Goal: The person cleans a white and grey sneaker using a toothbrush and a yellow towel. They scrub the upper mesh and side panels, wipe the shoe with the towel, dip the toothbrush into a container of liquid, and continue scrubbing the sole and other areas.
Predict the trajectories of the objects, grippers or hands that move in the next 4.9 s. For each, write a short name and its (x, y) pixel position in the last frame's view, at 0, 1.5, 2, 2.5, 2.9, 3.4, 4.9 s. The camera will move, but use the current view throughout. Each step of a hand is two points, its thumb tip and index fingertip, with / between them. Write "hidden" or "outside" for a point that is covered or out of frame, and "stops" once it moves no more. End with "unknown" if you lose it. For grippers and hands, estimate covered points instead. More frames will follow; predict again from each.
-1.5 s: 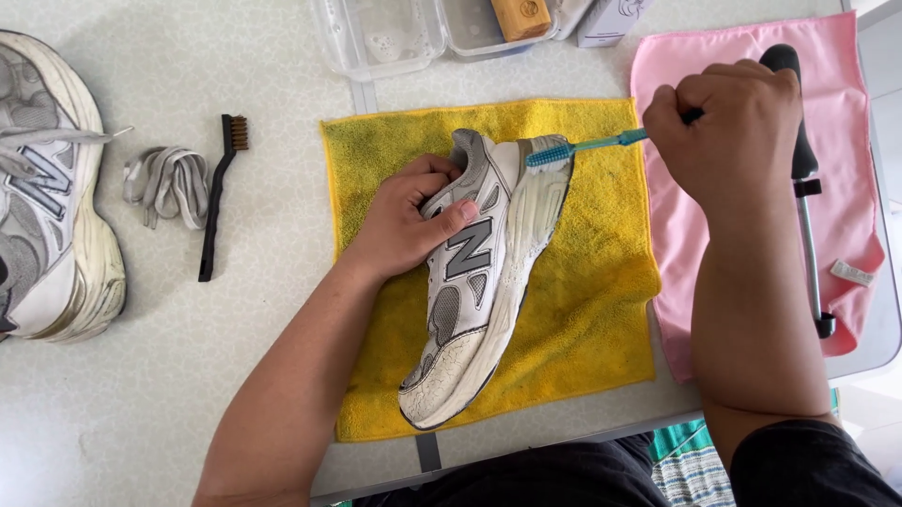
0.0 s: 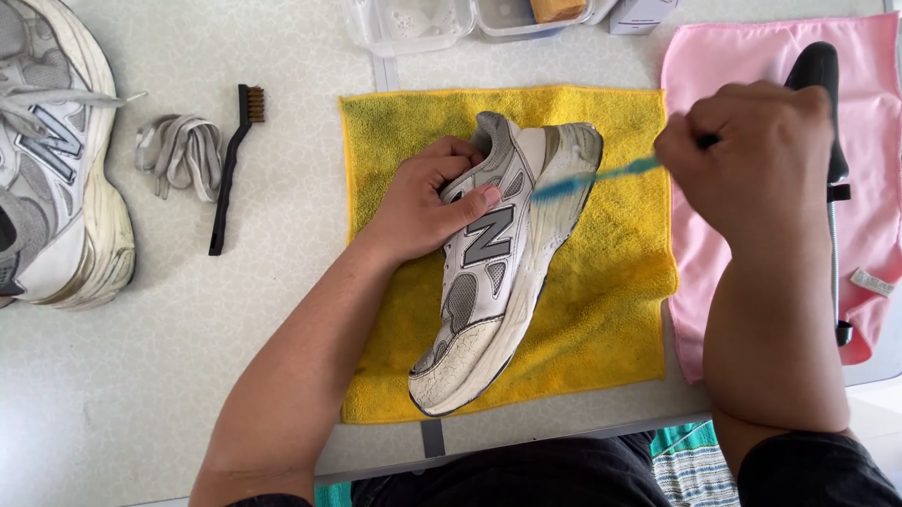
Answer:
teal toothbrush: (624, 169) (649, 131) (644, 145) (631, 174) (629, 169) (632, 163) (630, 175)
right hand: (691, 117)/(707, 155) (700, 89)/(731, 141) (684, 102)/(714, 156) (648, 130)/(660, 161) (661, 118)/(665, 148) (673, 112)/(696, 164) (650, 122)/(656, 141)

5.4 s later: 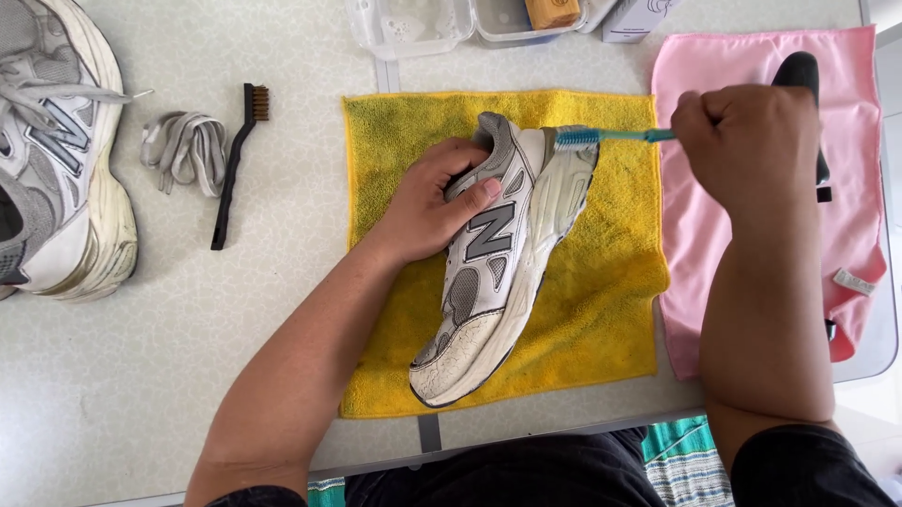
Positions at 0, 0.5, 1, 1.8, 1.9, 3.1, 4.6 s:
teal toothbrush: (643, 135) (614, 196) (630, 151) (615, 203) (581, 259) (655, 151) (635, 130)
left hand: (496, 183)/(499, 174) (495, 186)/(497, 173) (494, 185)/(495, 171) (478, 165)/(491, 189) (476, 164)/(490, 187) (481, 168)/(479, 197) (479, 170)/(481, 199)
right hand: (696, 91)/(713, 152) (646, 141)/(686, 188) (687, 105)/(707, 158) (633, 156)/(666, 196) (592, 204)/(657, 236) (688, 108)/(696, 140) (685, 110)/(686, 168)

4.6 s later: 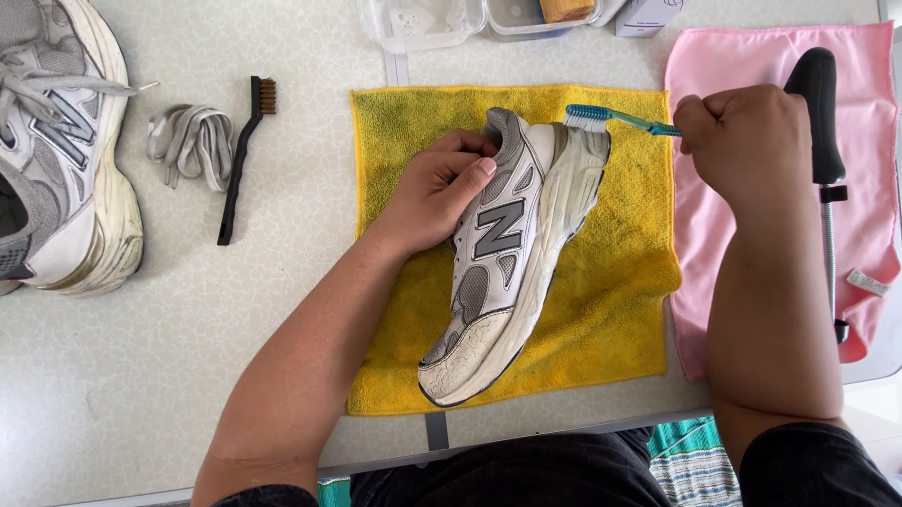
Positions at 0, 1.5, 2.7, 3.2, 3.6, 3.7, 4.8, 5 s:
white and grey unlaced sneaker: (510, 256) (526, 268) (517, 199) (498, 169) (516, 168) (510, 173) (503, 195) (499, 196)
teal toothbrush: (648, 125) (752, 131) (841, 189) (635, 104) (636, 144) (642, 147) outside outside
left hand: (490, 164)/(491, 194) (507, 187)/(480, 216) (606, 142)/(611, 113) (352, 121)/(350, 76) (377, 53)/(403, 49) (372, 56)/(393, 64) (390, 66)/(401, 82) (389, 65)/(403, 80)
right hand: (700, 105)/(700, 164) (808, 83)/(845, 166) (896, 122)/(871, 159) (675, 116)/(655, 136) (652, 162)/(633, 196) (658, 172)/(639, 205) outside outside

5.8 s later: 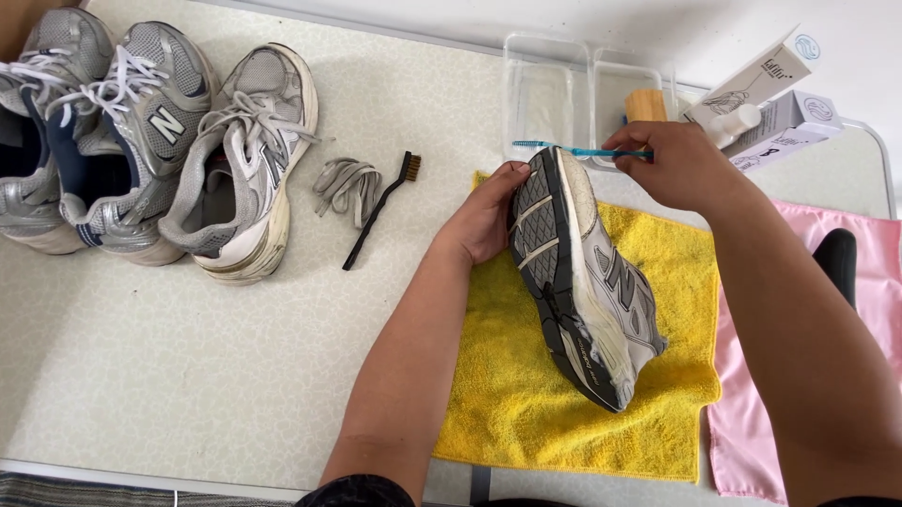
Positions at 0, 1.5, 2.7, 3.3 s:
teal toothbrush: (585, 151) (664, 341) (663, 363) (671, 358)
left hand: (526, 170)/(533, 175) (531, 186)/(548, 173) (566, 205)/(557, 168) (562, 204)/(555, 166)
right hand: (623, 161)/(613, 146) (690, 334)/(695, 327) (676, 352)/(692, 347) (686, 352)/(699, 339)

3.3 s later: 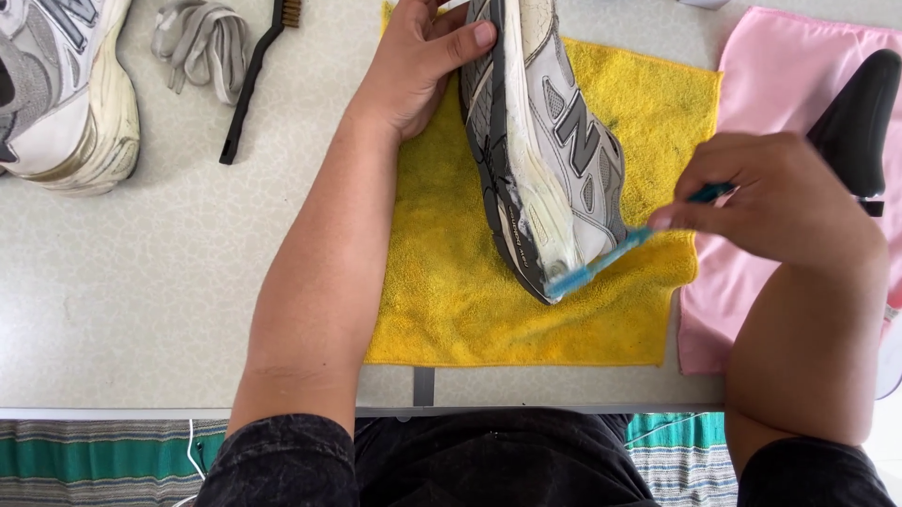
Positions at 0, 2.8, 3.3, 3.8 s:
teal toothbrush: (637, 238) (649, 181) (627, 204) (630, 194)
right hand: (655, 230)/(675, 211) (658, 158)/(639, 150) (635, 185)/(632, 183) (657, 150)/(642, 145)

